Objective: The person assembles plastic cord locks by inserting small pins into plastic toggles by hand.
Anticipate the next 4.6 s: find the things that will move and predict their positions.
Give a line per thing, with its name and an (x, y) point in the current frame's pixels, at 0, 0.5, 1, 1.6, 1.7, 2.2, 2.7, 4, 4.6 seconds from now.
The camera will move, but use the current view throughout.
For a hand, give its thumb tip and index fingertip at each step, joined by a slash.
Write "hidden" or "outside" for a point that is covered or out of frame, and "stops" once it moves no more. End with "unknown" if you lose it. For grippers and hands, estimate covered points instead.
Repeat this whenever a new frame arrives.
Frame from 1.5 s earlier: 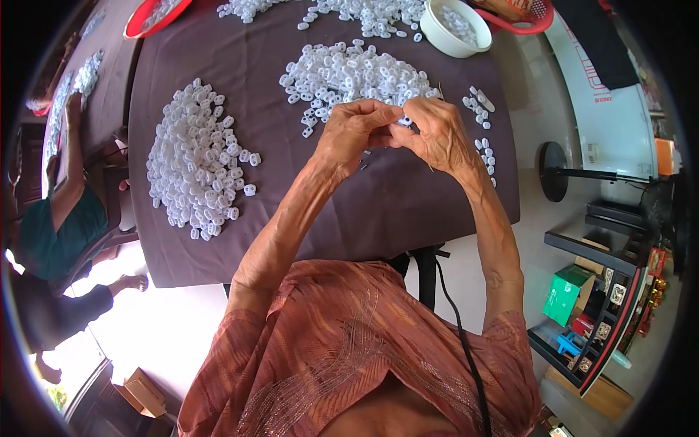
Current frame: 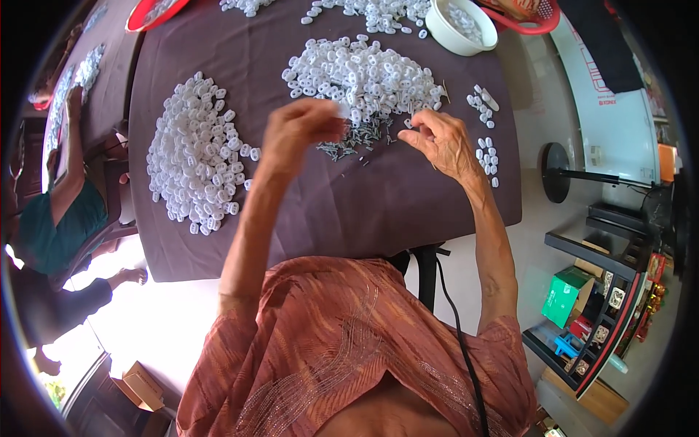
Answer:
white plastic cord lock: hidden hidden (408, 122) (381, 154) (375, 163) (351, 148) (366, 128) (383, 119) (394, 138)
small dark metal pin: hidden hidden hidden hidden hidden (390, 140) (397, 129) (389, 123) hidden
left hand: (329, 105)/(336, 110) (227, 153)/(220, 145) (329, 145)/(326, 133) (375, 153)/(379, 154) (369, 159)/(373, 160) (342, 144)/(344, 146) (357, 122)/(359, 120) (376, 115)/(377, 114) (390, 132)/(393, 128)
right hand: (403, 137)/(419, 129) (410, 122)/(413, 118) (410, 125)/(413, 119) (385, 157)/(386, 149) (382, 164)/(382, 155) (397, 142)/(399, 137) (401, 132)/(401, 131) (395, 131)/(393, 120) (402, 133)/(397, 127)

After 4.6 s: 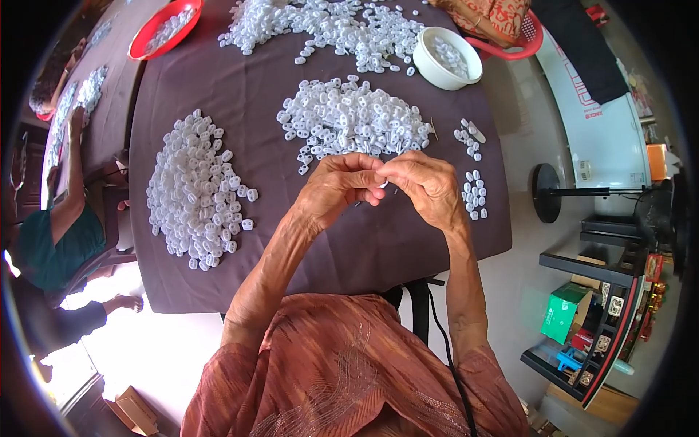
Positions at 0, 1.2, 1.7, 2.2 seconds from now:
white plastic cord lock: (383, 180) (403, 139) (403, 145) (405, 148)
left hand: (379, 174)/(383, 171) (402, 141)/(401, 135) (403, 146)/(401, 138) (403, 151)/(400, 136)
right hand: (391, 175)/(386, 170) (418, 129)/(414, 128) (417, 131)/(414, 134) (415, 135)/(414, 139)

